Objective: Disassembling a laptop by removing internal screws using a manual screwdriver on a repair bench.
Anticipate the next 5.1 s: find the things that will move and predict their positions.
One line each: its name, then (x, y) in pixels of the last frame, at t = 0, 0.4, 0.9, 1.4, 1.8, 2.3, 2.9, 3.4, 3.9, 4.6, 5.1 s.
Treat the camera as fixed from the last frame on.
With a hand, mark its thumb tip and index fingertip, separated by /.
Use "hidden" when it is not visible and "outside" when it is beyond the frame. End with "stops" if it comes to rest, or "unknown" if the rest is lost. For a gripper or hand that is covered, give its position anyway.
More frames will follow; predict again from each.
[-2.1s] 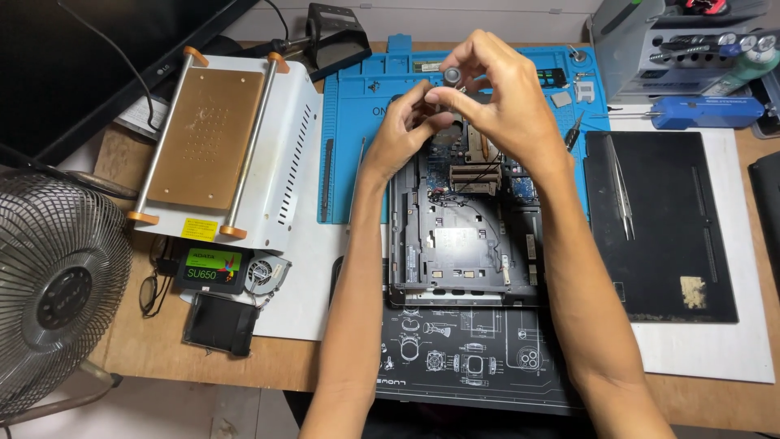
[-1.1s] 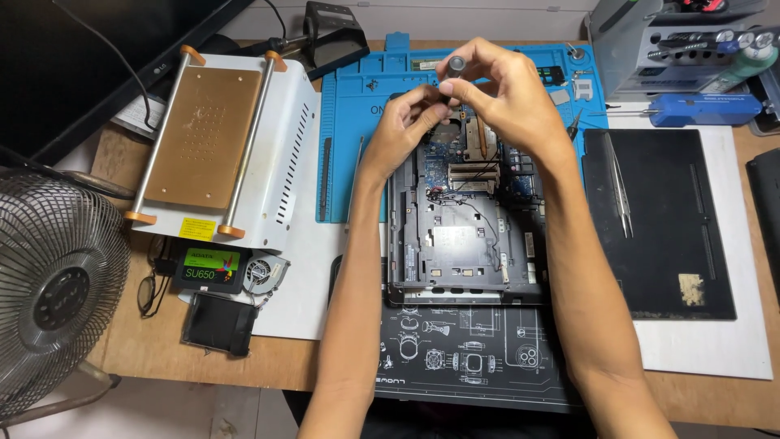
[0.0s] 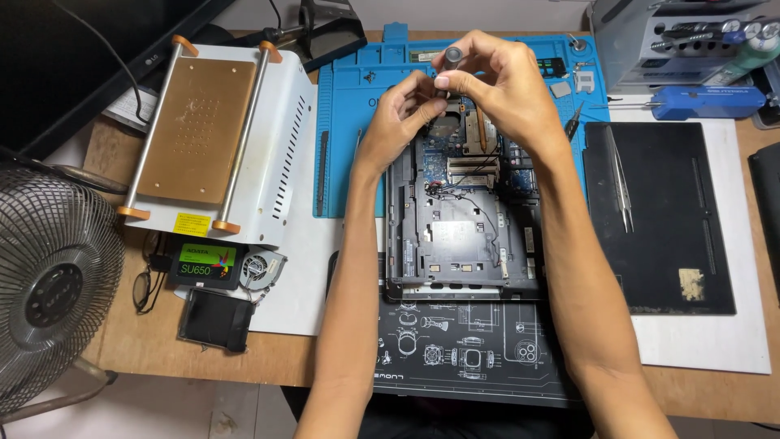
black and white precision screwdriver: (447, 74) (461, 68) (576, 40) (577, 42) (571, 42) (583, 39) (584, 39) (568, 40) (577, 38) (574, 36) (568, 38)
left hand: (448, 102)/(445, 98) (450, 104)/(448, 98) (425, 81)/(432, 85) (421, 80)/(428, 87) stops
right hand: (434, 77)/(442, 73) (448, 69)/(452, 65) outside (597, 6)/(597, 15) (564, 13)/(598, 28) (603, 10)/(594, 15) (598, 9)/(596, 14) (565, 11)/(580, 20) (591, 13)/outside (597, 1)/outside (578, 8)/outside

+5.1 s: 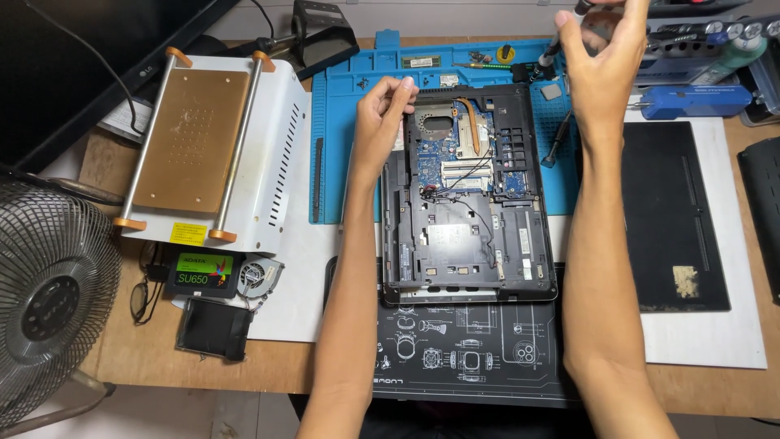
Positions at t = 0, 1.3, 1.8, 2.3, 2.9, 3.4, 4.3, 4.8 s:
right hand: (564, 13)/outside (579, 9)/outside (583, 9)/outside (571, 10)/outside (569, 12)/outside (583, 13)/outside (582, 9)/outside (573, 9)/outside

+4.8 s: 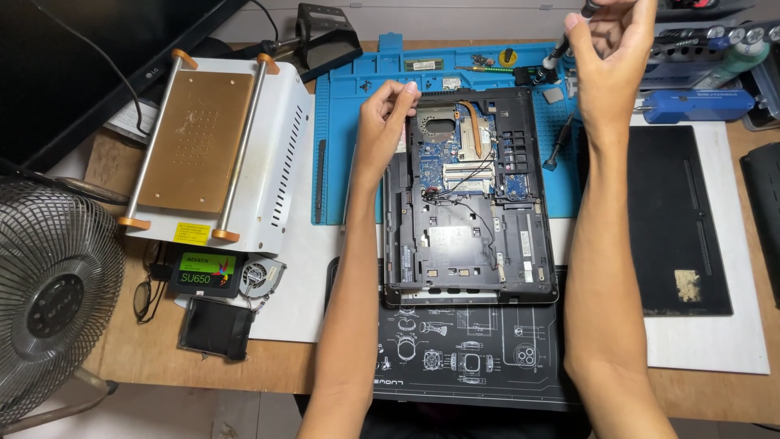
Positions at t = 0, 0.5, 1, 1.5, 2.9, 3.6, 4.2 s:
left hand: (412, 88)/(419, 102) (412, 88)/(419, 102) (412, 89)/(419, 102) (412, 89)/(419, 103) (413, 89)/(420, 101) (423, 93)/(424, 111) (426, 96)/(427, 108)
right hand: (574, 13)/outside (581, 14)/outside (575, 22)/outside (564, 27)/outside (569, 25)/outside (563, 27)/outside (576, 25)/outside

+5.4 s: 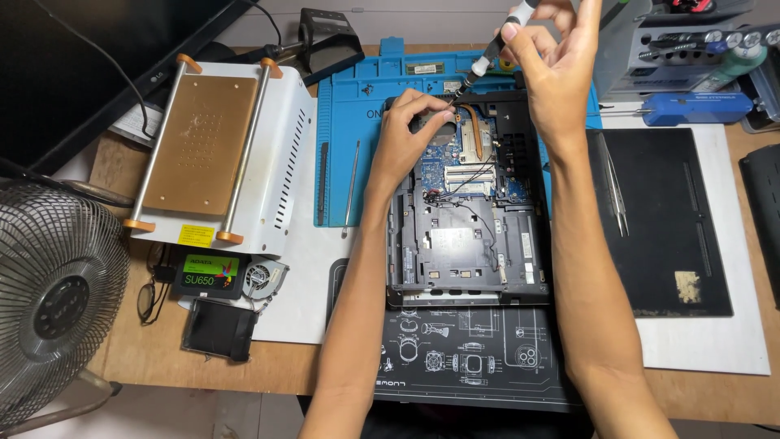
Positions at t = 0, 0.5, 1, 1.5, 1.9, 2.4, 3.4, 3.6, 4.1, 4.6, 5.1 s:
black and white precision screwdriver: (494, 48) (488, 44) (485, 48) (489, 47) (506, 38) (610, 161) (545, 185) (544, 184) (543, 185) (554, 199) (547, 193)
left hand: (450, 114)/(453, 108) (448, 109)/(451, 109) (424, 91)/(429, 85) (422, 93)/(427, 93) (424, 94)/(427, 95) (436, 100)/(435, 105) (393, 90)/(404, 96) stops
right hand: (510, 25)/outside (497, 34)/outside (492, 34)/outside (501, 28)/outside (525, 16)/outside (626, 157)/(692, 148) (546, 189)/(581, 176) (544, 189)/(582, 179) (541, 193)/(573, 184) (526, 196)/(591, 199) (553, 195)/(585, 190)

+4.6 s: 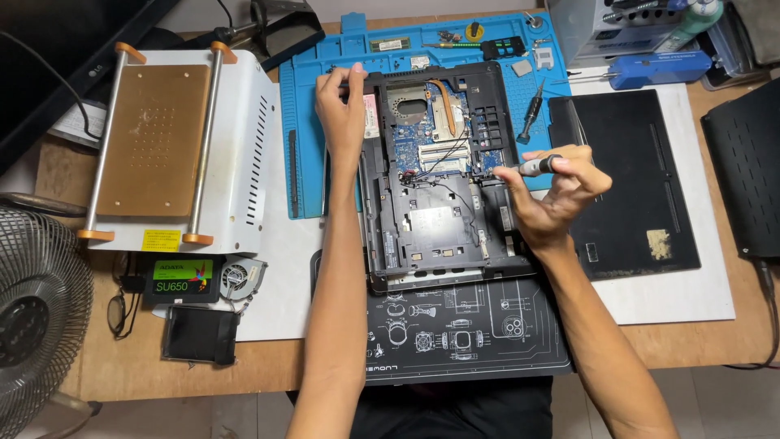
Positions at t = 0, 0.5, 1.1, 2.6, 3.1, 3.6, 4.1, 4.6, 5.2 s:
black and white precision screwdriver: (524, 169) (517, 163) (514, 170) (505, 152) (508, 162) (566, 138) (552, 122) (533, 65) (533, 62)
right hand: (497, 168)/(560, 166) (523, 165)/(554, 157) (509, 168)/(548, 169) (503, 161)/(534, 146) (501, 168)/(536, 151) (572, 140)/(618, 145) (553, 125)/(594, 136) (519, 58)/(561, 30) (534, 55)/(571, 21)

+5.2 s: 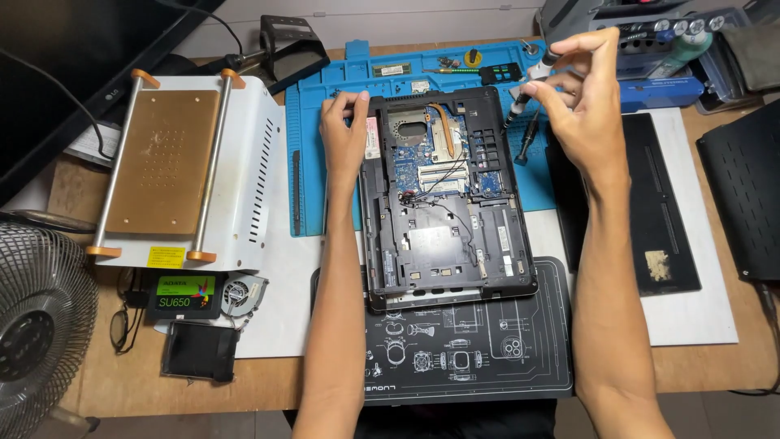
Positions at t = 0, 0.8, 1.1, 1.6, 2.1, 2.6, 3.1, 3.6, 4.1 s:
black and white precision screwdriver: (528, 90) (504, 94) (500, 96) (500, 94) (498, 97) (495, 99) stops
right hand: (528, 83)/(562, 53) (508, 84)/(542, 57) (494, 92)/(530, 65) (494, 90)/(530, 65) (491, 91)/(527, 68) (490, 94)/(521, 71) (476, 96)/(518, 70) (494, 79)/(518, 70) (491, 81)/(515, 68)

